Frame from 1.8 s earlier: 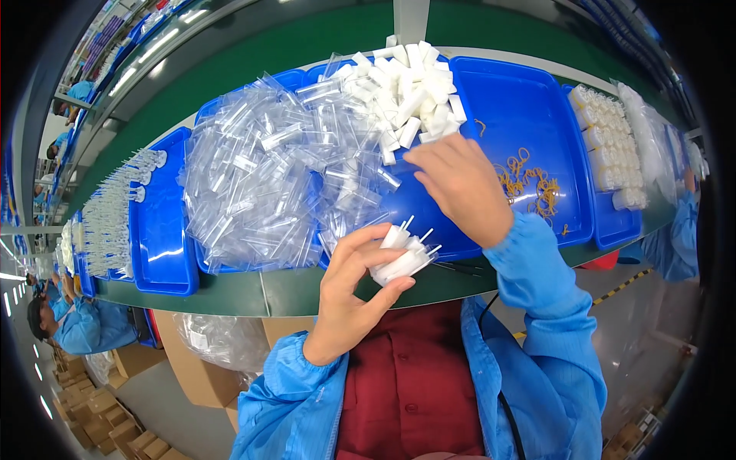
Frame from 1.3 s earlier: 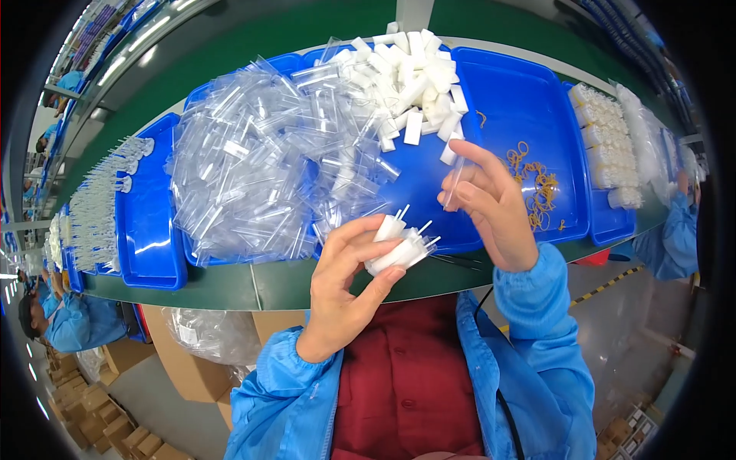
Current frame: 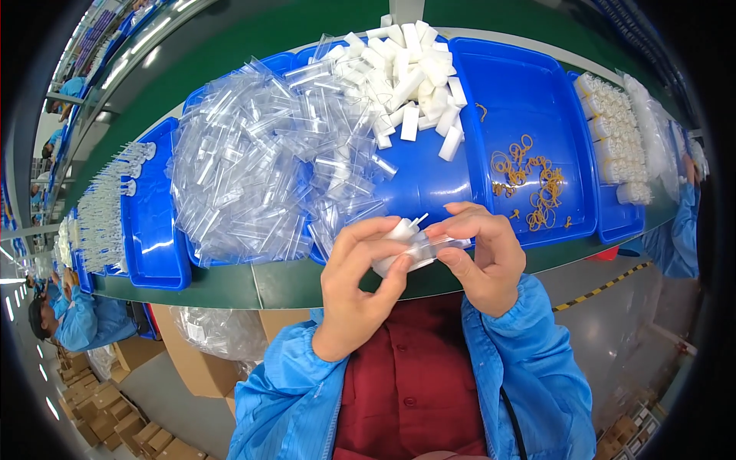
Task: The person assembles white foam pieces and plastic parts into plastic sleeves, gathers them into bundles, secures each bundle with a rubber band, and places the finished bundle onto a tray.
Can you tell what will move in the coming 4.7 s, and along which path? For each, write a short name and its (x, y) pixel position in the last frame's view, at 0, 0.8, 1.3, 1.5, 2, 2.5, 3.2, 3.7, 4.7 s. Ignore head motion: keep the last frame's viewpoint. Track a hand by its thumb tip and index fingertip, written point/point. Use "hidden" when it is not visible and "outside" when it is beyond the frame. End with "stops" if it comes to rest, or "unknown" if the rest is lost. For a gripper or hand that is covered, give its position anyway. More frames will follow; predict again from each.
bundle of white foam pieces on a pronged holder: (403, 247) (415, 244) (405, 260) (384, 249) (392, 252) (396, 245) (391, 246) (406, 237) (415, 247)
clear plastic sleeve: (440, 246) (422, 258) hidden hidden hidden hidden hidden hidden hidden
clear plastic sleeve: (383, 166) (383, 166) (383, 166) (383, 166) (423, 172) (433, 222) (428, 237) (419, 243) (421, 259)
left hand: (404, 259)/(402, 244) (400, 279)/(392, 252) (404, 286)/(402, 262) (386, 275)/(378, 248) (394, 279)/(385, 249) (397, 270)/(388, 243) (400, 258)/(396, 244) (404, 267)/(391, 233) (396, 281)/(385, 253)
right hand: (437, 254)/(446, 229) (429, 263)/(435, 232) (426, 281)/(422, 253) (425, 196)/(417, 181) (442, 193)/(422, 159) (436, 220)/(442, 187) (421, 244)/(435, 217) (438, 225)/(443, 205) (428, 266)/(433, 226)

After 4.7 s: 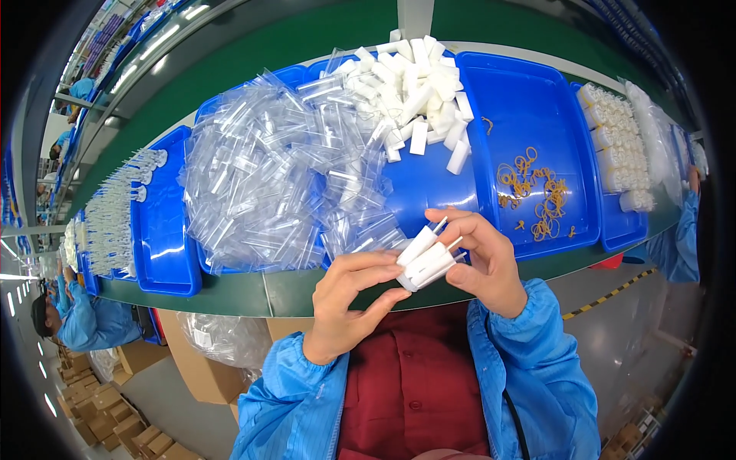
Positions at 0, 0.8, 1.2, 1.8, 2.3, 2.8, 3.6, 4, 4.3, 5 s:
bundle of white foam pieces on a pronged holder: (424, 258) (396, 257) (396, 251) (399, 254) (408, 252) (407, 249) (418, 258) (405, 268) (411, 260) (413, 255)
clear plastic sleeve: hidden hidden (457, 200) (437, 234) (445, 250) (443, 247) (430, 270) hidden hidden hidden
left hand: (405, 290)/(396, 263) (397, 287)/(389, 261) (395, 278)/(385, 252) (399, 274)/(391, 251) (411, 268)/(407, 252) (406, 268)/(409, 249) (398, 283)/(389, 256) (403, 297)/(400, 269) (407, 287)/(402, 262) (409, 285)/(402, 257)
right hand: (437, 275)/(442, 237) (389, 197)/(389, 176) (471, 194)/(459, 167) (433, 248)/(437, 210) (434, 258)/(444, 233) (445, 250)/(451, 225) (432, 278)/(437, 243) (433, 285)/(422, 265) (395, 147)/(355, 120) (453, 212)/(434, 185)

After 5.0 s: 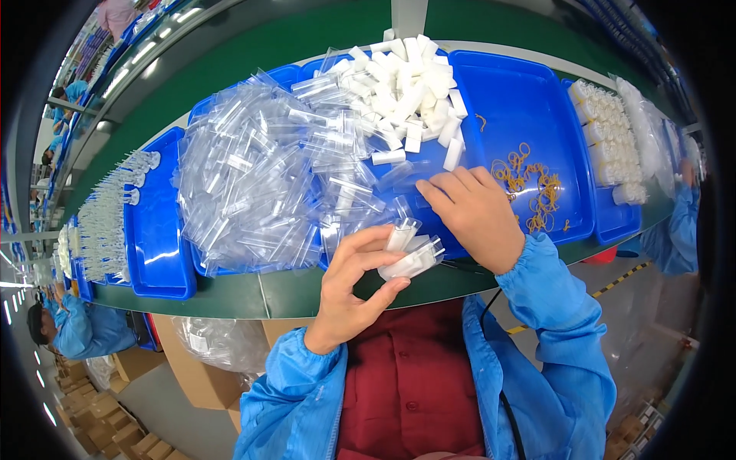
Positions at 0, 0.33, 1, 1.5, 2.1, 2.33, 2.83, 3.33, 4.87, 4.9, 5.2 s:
bundle of white foam pieces on a pronged holder: (409, 251) (403, 248) (407, 249) (410, 252) (409, 248) (427, 245) (428, 251) (418, 260) (388, 270) (398, 266) (381, 249)
clear plastic sleeve: hidden hidden (448, 233) (439, 249) (434, 252) (431, 256) (439, 263) hidden hidden hidden hidden
yellow rubber band: hidden hidden hidden hidden hidden hidden hidden hidden (498, 197) (484, 209) (456, 247)
left hand: (406, 281)/(399, 253) (404, 275)/(396, 249) (407, 273)/(404, 250) (405, 271)/(404, 253) (410, 272)/(413, 249) (411, 276)/(408, 249) (409, 286)/(391, 231) (448, 272)/(435, 219) (443, 262)/(418, 245) (448, 250)/(422, 234) (428, 243)/(410, 232)
right hand: (449, 207)/(429, 181) (459, 207)/(447, 183) (440, 237)/(452, 206) (434, 258)/(452, 225) (430, 259)/(444, 228) (452, 239)/(464, 217) (437, 275)/(447, 243) (424, 303)/(425, 239) (515, 197)/(510, 193) (502, 209)/(496, 207) (476, 239)/(471, 244)

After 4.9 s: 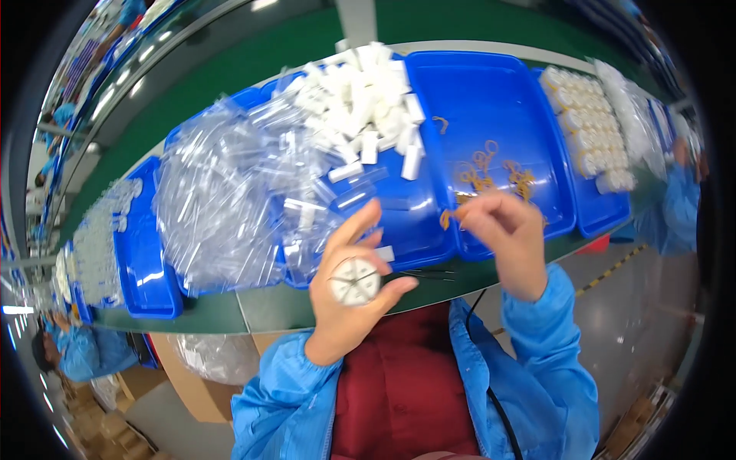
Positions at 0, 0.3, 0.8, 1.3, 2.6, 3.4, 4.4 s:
bundle of white foam pieces on a pronged holder: (355, 282) (345, 263) (392, 275) (404, 282) (372, 289) (404, 292) (396, 282)
yellow rubber band: (447, 217) (416, 259) (400, 274) (386, 287) (382, 348) (379, 299) (395, 287)
left hand: (407, 263)/(378, 248) (387, 257)/(367, 247) (411, 279)/(399, 268) (399, 287)/(387, 271) (387, 309)/(393, 293) (405, 284)/(379, 217) (397, 317)/(380, 243)
right hand: (467, 217)/(461, 214) (437, 250)/(433, 255) (439, 209)/(452, 148) (394, 327)/(365, 247) (410, 376)/(377, 367) (377, 308)/(368, 263) (410, 298)/(394, 249)

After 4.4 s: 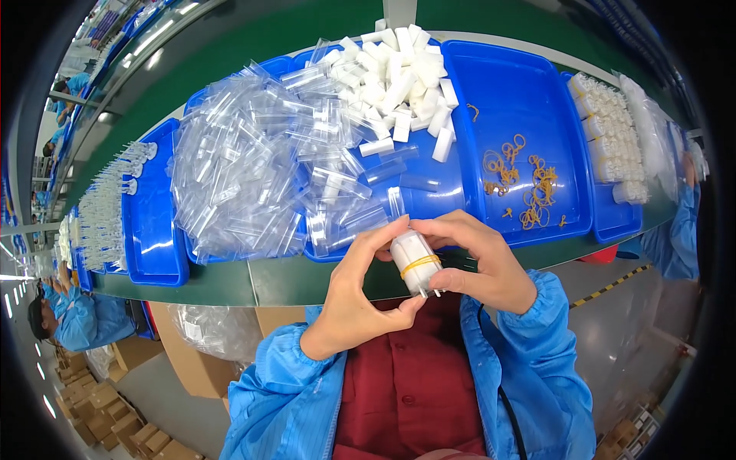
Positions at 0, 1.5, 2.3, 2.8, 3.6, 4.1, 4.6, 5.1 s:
bundle of white foam pieces on a pronged holder: (416, 262) (423, 258) (435, 263) (609, 192) (607, 202) (615, 197) (616, 187) hidden
yellow rubber band: (419, 264) (425, 262) (446, 274) hidden hidden hidden hidden hidden
left hand: (416, 297)/(407, 219) (422, 293)/(405, 233) (426, 300)/(431, 244) (404, 262)/(409, 231) (395, 261)/(405, 238) (393, 259)/(402, 239) (384, 263)/(391, 244) (341, 262)/(340, 247)
right hand: (433, 276)/(420, 226) (435, 294)/(430, 225) (459, 281)/(461, 222) (611, 198)/(632, 194) (620, 204)/(630, 184) (614, 202)/(628, 189) (623, 193)/(638, 179) (457, 155)/(444, 143)

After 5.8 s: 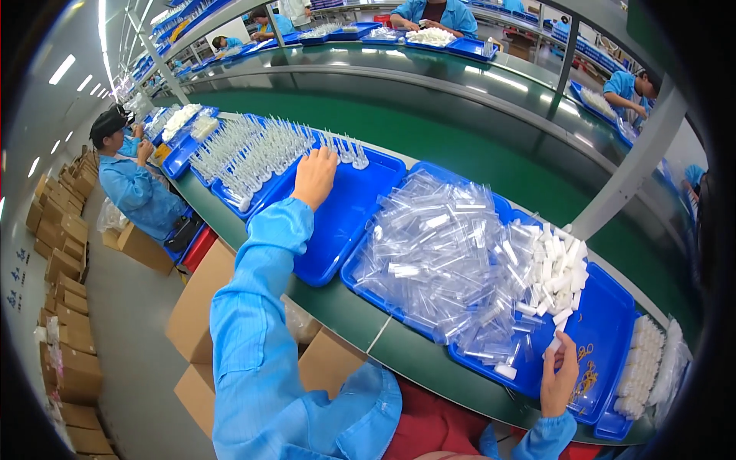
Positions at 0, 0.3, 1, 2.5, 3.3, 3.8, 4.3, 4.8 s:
white foam piece: (553, 347) (548, 353) (559, 352) (521, 366) (504, 365) (508, 364) (515, 360) (516, 372)
clear plastic pronged holder: hidden hidden (346, 181) (496, 374) (494, 366) (498, 363) (506, 362) (507, 368)
white foam piece: (505, 370) (505, 370) (505, 370) hidden hidden hidden (549, 360) (543, 347)
left hand: (329, 168)/(333, 161) (328, 161)/(331, 155) (349, 194)/(347, 184) (485, 389)/(491, 374) (481, 383)/(491, 370) (484, 381)/(495, 367) (494, 383)/(510, 370) (490, 393)/(507, 383)
right hand: (552, 354)/(559, 334) (546, 358)/(557, 340) (559, 352)/(570, 337) (537, 360)/(533, 353) (512, 376)/(519, 365) (519, 369)/(522, 359) (549, 360)/(557, 345) (553, 340)/(551, 330)

